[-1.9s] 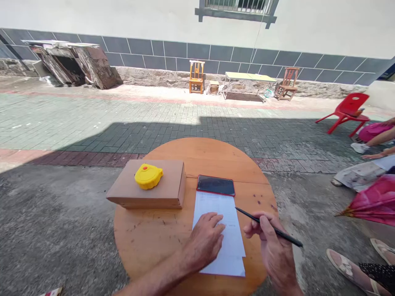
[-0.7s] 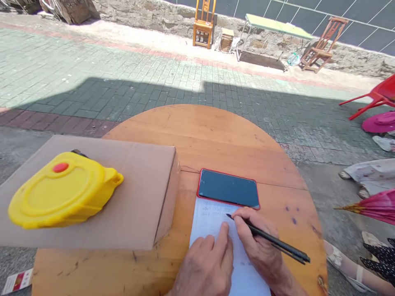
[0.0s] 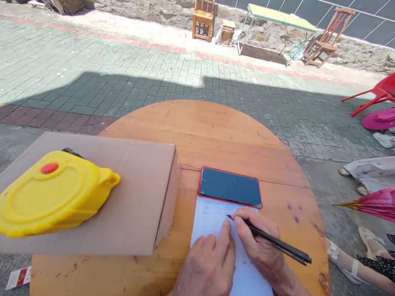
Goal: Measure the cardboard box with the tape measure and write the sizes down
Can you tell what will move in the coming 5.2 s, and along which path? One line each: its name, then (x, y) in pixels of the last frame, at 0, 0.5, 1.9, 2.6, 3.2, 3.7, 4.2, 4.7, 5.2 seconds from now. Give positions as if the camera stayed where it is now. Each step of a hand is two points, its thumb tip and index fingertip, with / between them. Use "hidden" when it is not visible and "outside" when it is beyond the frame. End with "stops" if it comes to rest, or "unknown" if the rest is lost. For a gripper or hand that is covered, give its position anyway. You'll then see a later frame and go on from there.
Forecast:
black pen: (269, 238) (273, 237) (278, 238) (276, 237) (272, 236) (272, 236) (279, 237) (274, 238) (284, 234)
right hand: (239, 216)/(234, 224) (243, 215)/(238, 221) (247, 216)/(241, 222) (246, 217)/(241, 223) (244, 215)/(238, 221) (243, 216)/(238, 222) (248, 215)/(242, 220) (245, 216)/(240, 223) (250, 214)/(245, 221)

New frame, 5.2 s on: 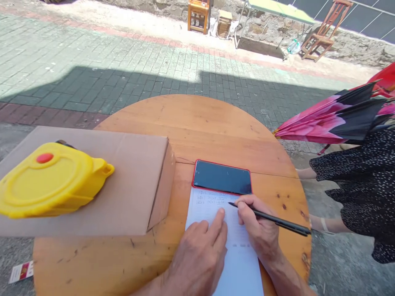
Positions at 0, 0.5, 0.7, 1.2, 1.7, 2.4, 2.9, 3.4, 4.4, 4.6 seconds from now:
black pen: (270, 218) (265, 218) (264, 218) (263, 219) (272, 219) (262, 222) (283, 214) (244, 240) (243, 212) (240, 203)
left hand: (218, 241)/(226, 224) (219, 241)/(227, 224) (220, 240)/(226, 223) (219, 241)/(226, 224) (219, 242)/(226, 225) (220, 244)/(227, 227) (218, 248)/(227, 229) outside/(215, 278) outside/(215, 295) outside/(216, 294)
right hand: (240, 202)/(236, 208) (238, 202)/(233, 207) (237, 202)/(232, 207) (237, 202)/(233, 209) (244, 199)/(241, 197) (237, 200)/(232, 198) (264, 202)/(256, 187) (262, 243)/(240, 222) (264, 229)/(258, 221) (255, 213)/(250, 210)

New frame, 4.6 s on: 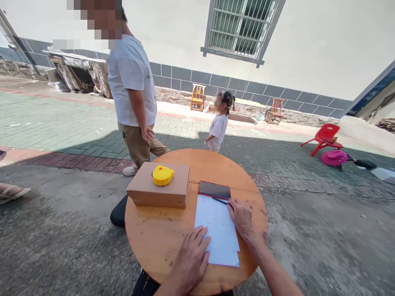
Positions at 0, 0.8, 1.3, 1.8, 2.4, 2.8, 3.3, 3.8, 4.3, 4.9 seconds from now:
yellow tape measure: (162, 175) (159, 174) (205, 173) (203, 202) (222, 226) (226, 239) (232, 238) outside (242, 263) (246, 200)
brown cardboard box: (160, 184) (160, 184) (159, 183) (161, 185) (175, 211) (177, 224) (189, 219) stops
left hand: (205, 252)/(211, 241) (191, 246)/(195, 240) (136, 183)/(135, 177) (139, 185)/(142, 181) (145, 224)/(143, 210) (146, 237)/(146, 220) (157, 247)/(154, 229) (182, 294)/(183, 272) (138, 230)/(134, 241) (158, 196)/(150, 205)
right hand: (230, 204)/(228, 205) (155, 182)/(162, 163) (202, 172)/(204, 170) (207, 200)/(202, 197) (226, 222)/(218, 215) (231, 231)/(223, 224) (237, 237)/(231, 230) outside/(215, 273) (248, 278)/(228, 240) (246, 193)/(237, 200)

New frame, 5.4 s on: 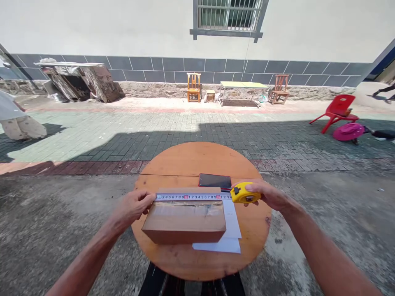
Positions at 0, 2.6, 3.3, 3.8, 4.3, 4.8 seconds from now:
yellow tape measure: (246, 193) hidden (191, 232) (165, 273) (166, 295) outside
brown cardboard box: (186, 215) (173, 192) (154, 208) (156, 208) (158, 208) (154, 199)
left hand: (157, 195)/(148, 206) (154, 180)/(164, 176) (128, 186)/(132, 186) (123, 209)/(117, 196) (125, 207)/(121, 193) (106, 215)/(105, 198)

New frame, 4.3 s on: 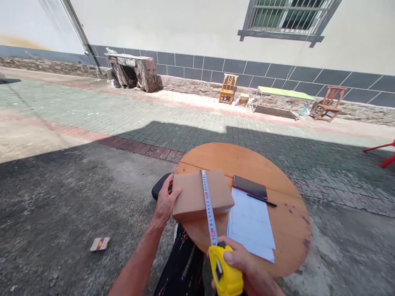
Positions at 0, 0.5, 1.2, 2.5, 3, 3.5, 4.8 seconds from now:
black pen: (262, 200) (262, 200) (262, 200) (260, 262) (304, 254) (280, 216) (276, 216)
yellow tape measure: (225, 270) (230, 284) (210, 203) (194, 173) stops
brown cardboard box: (202, 196) (196, 186) stops
left hand: (179, 186)/(173, 174) (179, 189)/(175, 175) (188, 230)/(187, 211) (257, 262)/(254, 257) (271, 253)/(271, 248) (255, 220)/(261, 215) (256, 218)/(259, 212)
right hand: (225, 253)/(213, 249) outside/(216, 269) (211, 217)/(212, 191) (287, 270)/(280, 272) (301, 242)/(288, 239) (269, 201)/(266, 201) (263, 199)/(261, 200)

